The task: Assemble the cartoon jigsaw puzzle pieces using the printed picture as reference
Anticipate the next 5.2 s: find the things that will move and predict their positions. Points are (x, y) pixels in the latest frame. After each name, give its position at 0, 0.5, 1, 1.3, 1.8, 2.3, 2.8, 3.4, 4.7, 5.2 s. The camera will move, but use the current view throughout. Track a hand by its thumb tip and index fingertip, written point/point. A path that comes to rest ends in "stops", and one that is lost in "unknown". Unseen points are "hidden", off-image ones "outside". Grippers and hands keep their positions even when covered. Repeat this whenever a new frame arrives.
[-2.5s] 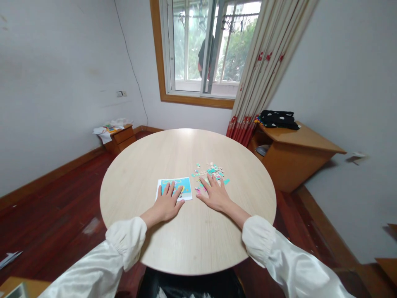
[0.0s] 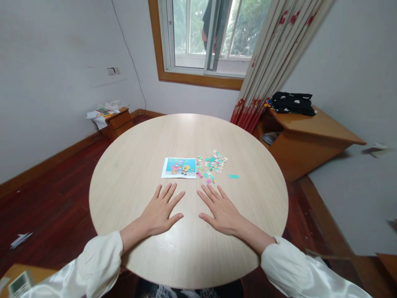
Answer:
printed cartoon picture: (179, 168) (179, 168) (177, 166) (174, 164) (169, 159) (169, 159) (171, 159) (175, 153) (172, 150) (171, 152)
left hand: (183, 215)/(185, 193) (181, 200)/(182, 185) (180, 173)/(179, 163) (176, 171)/(175, 164) (173, 167)/(171, 160) (172, 165)/(173, 161) (173, 170)/(177, 168) (180, 167)/(185, 165) (180, 166)/(185, 164) (179, 173)/(184, 168)
right hand: (199, 215)/(197, 192) (204, 201)/(203, 182) (207, 173)/(208, 164) (209, 171)/(208, 166) (209, 172)/(206, 166) (210, 173)/(205, 169) (210, 176)/(202, 173) (200, 178)/(193, 172) (187, 170)/(183, 166) (194, 177)/(190, 172)

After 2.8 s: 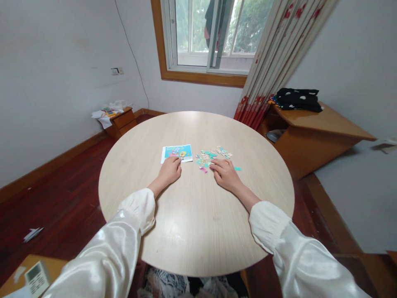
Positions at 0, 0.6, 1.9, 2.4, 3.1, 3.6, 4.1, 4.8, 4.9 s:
printed cartoon picture: (177, 154) (180, 148) (177, 146) stops
left hand: (179, 165)/(182, 163) (185, 161)/(190, 160) (186, 160)/(190, 158) (185, 167)/(190, 163) (181, 162)/(185, 159) (186, 163)/(191, 161) (188, 173)/(191, 172) (185, 167)/(191, 167) (184, 167)/(190, 167)
right hand: (215, 170)/(208, 167) (206, 171)/(198, 167) (192, 164)/(188, 161) (200, 171)/(195, 167) (199, 170)/(195, 167) (191, 176)/(188, 171) (194, 167)/(189, 162) (197, 169)/(191, 167) (197, 168)/(191, 166)

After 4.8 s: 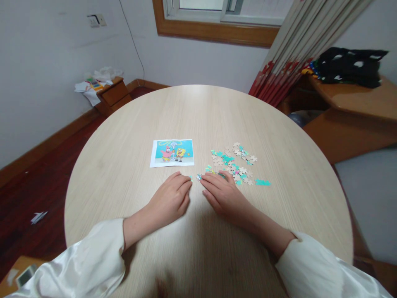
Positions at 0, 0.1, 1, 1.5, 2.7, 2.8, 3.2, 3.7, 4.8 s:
blue and pink puzzle piece: (199, 177) (199, 177) (199, 179) (199, 182) (194, 203) stops
pink puzzle section: hidden hidden hidden (231, 177) (213, 184) (213, 184) (204, 191) (206, 194) (206, 194)
teal and yellow puzzle piece: (208, 168) (208, 168) (208, 168) (208, 168) (208, 168) (208, 168) (208, 168) (208, 168) (205, 177)
left hand: (187, 191)/(196, 187) (186, 190)/(195, 187) (185, 194)/(194, 188) (185, 193)/(194, 187) (182, 191)/(191, 187) (182, 192)/(191, 186) (182, 191)/(191, 185) (180, 176)/(182, 165) (192, 181)/(193, 180)
right hand: (205, 191)/(196, 184) (206, 190)/(196, 183) (199, 191)/(197, 183) (205, 186)/(199, 183) (226, 191)/(211, 186) (225, 190)/(210, 186) (213, 200)/(201, 197) (222, 185)/(212, 175) (206, 176)/(205, 174)

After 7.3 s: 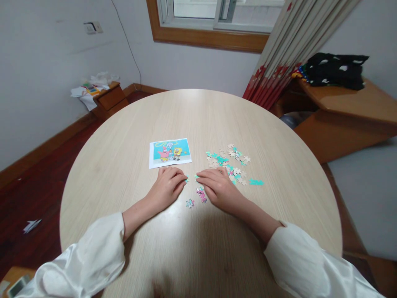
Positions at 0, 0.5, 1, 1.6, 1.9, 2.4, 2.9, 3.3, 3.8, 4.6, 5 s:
teal and green puzzle piece: hidden (205, 161) (204, 163) (211, 160) (204, 166) (196, 172) stops
left hand: (185, 181)/(188, 180) (184, 180)/(188, 178) (184, 180)/(189, 178) (184, 180)/(188, 178) (184, 180)/(187, 177) (183, 179)/(187, 177) (182, 180)/(188, 178) (182, 179)/(188, 177) (175, 181)/(187, 178) (176, 181)/(189, 177) (190, 176)/(197, 176)
right hand: (206, 181)/(195, 180) (208, 169)/(203, 169) (207, 165)/(204, 166) (213, 160)/(209, 159) (206, 164)/(202, 165) (207, 166)/(202, 164) (209, 167)/(203, 168) (208, 167)/(203, 166) (217, 167)/(208, 168) (223, 169)/(217, 166) (228, 164)/(222, 157)

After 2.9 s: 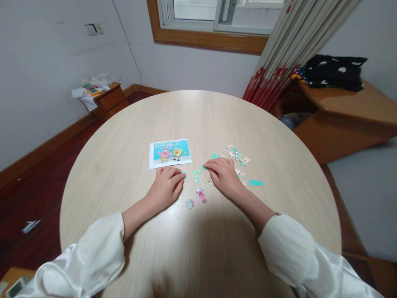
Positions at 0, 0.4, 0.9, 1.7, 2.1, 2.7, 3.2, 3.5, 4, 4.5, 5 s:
teal and green puzzle piece: (185, 175) (186, 174) (185, 174) (186, 174) hidden hidden hidden hidden (184, 174) (179, 172) (176, 171)
left hand: (182, 180)/(188, 178) (182, 179)/(187, 177) (175, 181)/(187, 179) (176, 181)/(189, 177) (190, 176)/(196, 176) (211, 176)/(211, 173) (214, 168)/(212, 175) (196, 168)/(198, 173) (184, 176)/(186, 174) (176, 173)/(181, 171) (172, 176)/(179, 173)
right hand: (209, 167)/(203, 168) (208, 168)/(202, 167) (216, 167)/(208, 169) (223, 169)/(216, 167) (227, 164)/(222, 158) (232, 164)/(224, 159) (213, 173)/(208, 168) (215, 177)/(209, 173) (217, 186)/(209, 182) (205, 176)/(195, 175) (207, 177)/(196, 174)

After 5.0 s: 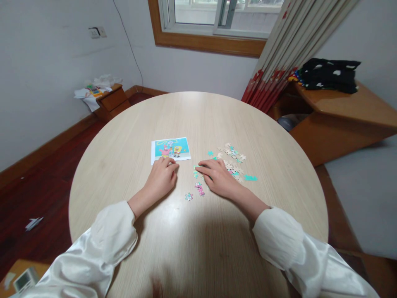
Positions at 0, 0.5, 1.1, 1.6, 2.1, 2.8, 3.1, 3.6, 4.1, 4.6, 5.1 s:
printed cartoon picture: (171, 150) (169, 149) (156, 139) stops
teal and green puzzle piece: (177, 167) (175, 166) (175, 164) (182, 158) (181, 157) stops
plain teal puzzle piece: (202, 166) (202, 166) (202, 166) (202, 166) (202, 166) (202, 166) (202, 166) (202, 166) (196, 164) (189, 167) (189, 167)
plain teal puzzle piece: (210, 153) (210, 153) (210, 153) (209, 154) (207, 154) (198, 158) (194, 160) (184, 170) (183, 170) (183, 170) hidden
left hand: (172, 171)/(179, 169) (168, 166)/(170, 159) (166, 177)/(178, 169) (175, 170)/(182, 160) (183, 170)/(184, 160) (181, 169)/(182, 160) (180, 168)/(182, 159) (179, 174)/(185, 170) (176, 177)/(184, 173) (176, 178)/(185, 172) (179, 180)/(189, 173)
right hand: (205, 173)/(195, 170) (214, 173)/(201, 170) (199, 175)/(188, 172) (202, 162)/(191, 154) (211, 159)/(204, 159) (205, 161)/(197, 156) (196, 169)/(190, 166) (214, 167)/(204, 165) (207, 169)/(195, 164) (206, 171)/(194, 167) (205, 177)/(192, 175)

